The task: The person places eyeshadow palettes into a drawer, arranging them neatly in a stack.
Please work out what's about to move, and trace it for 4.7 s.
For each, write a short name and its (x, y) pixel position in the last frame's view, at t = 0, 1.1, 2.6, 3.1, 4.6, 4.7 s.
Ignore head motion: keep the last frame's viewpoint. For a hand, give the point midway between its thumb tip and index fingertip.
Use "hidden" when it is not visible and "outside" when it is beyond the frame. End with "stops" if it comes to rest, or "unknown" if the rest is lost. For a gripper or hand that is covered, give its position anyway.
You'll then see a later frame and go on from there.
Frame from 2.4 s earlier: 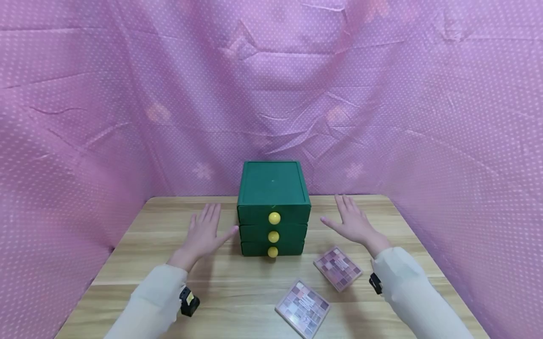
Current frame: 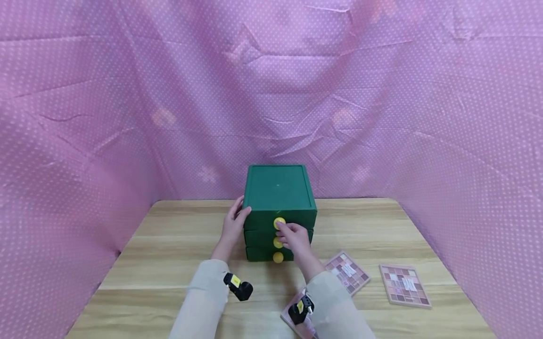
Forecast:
green drawer with yellow knob: (279, 219) (281, 229) (282, 247) (283, 254) stops
right hand: (275, 225) (275, 234) (277, 254) (277, 261) (302, 290) (309, 295)

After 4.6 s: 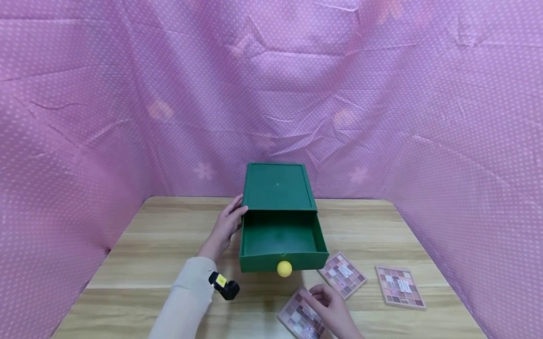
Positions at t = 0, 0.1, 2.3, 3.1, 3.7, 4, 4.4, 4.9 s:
pink eyeshadow palette: (304, 315) (304, 315) (341, 306) (379, 247) (353, 212) (325, 208) (289, 221) (274, 233)
right hand: (303, 293) (310, 297) (351, 315) (392, 257) (367, 218) (340, 214) (303, 220) (286, 231)

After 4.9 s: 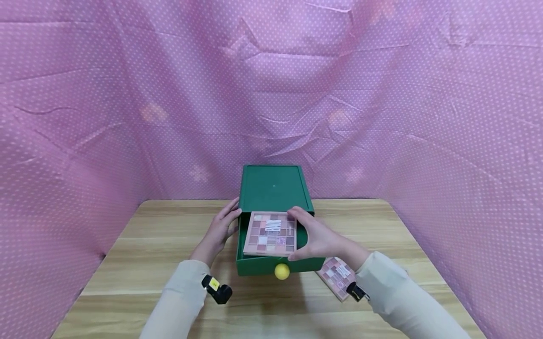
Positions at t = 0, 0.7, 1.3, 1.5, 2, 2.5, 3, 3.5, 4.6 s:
pink eyeshadow palette: (271, 234) (270, 233) (261, 242) stops
right hand: (282, 233) (280, 233) (271, 239) (272, 241) (271, 239) (318, 227) (346, 259) (347, 276) (343, 285)

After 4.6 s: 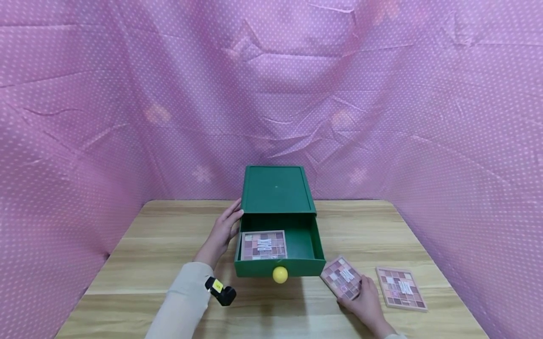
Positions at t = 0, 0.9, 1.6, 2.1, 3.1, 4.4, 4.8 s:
pink eyeshadow palette: (343, 280) (349, 269) (362, 228) (339, 208) (274, 229) (261, 244) (262, 243)
right hand: (346, 287) (355, 277) (369, 235) (351, 214) (284, 227) (271, 239) (304, 232)

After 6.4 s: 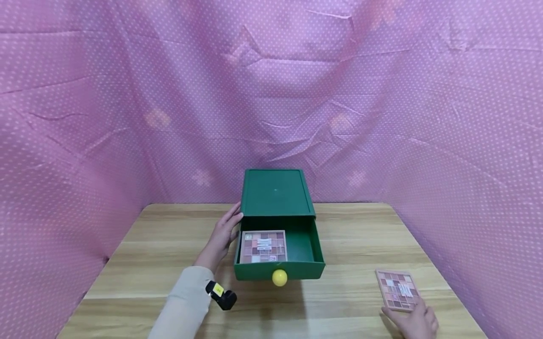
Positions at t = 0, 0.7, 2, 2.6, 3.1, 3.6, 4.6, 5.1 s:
pink eyeshadow palette: (400, 291) (398, 292) (385, 280) (365, 252) (354, 232) (340, 218) (289, 220) (274, 234)
right hand: (397, 304) (395, 301) (392, 290) (383, 264) (374, 244) (357, 229) (306, 223) (289, 232)

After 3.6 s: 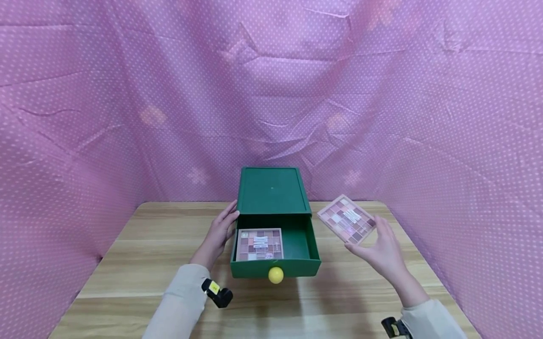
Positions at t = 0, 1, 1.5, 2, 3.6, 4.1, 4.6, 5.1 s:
pink eyeshadow palette: (347, 220) (292, 223) (277, 238) (272, 242) stops
right hand: (357, 229) (306, 224) (289, 233) (281, 236) unknown

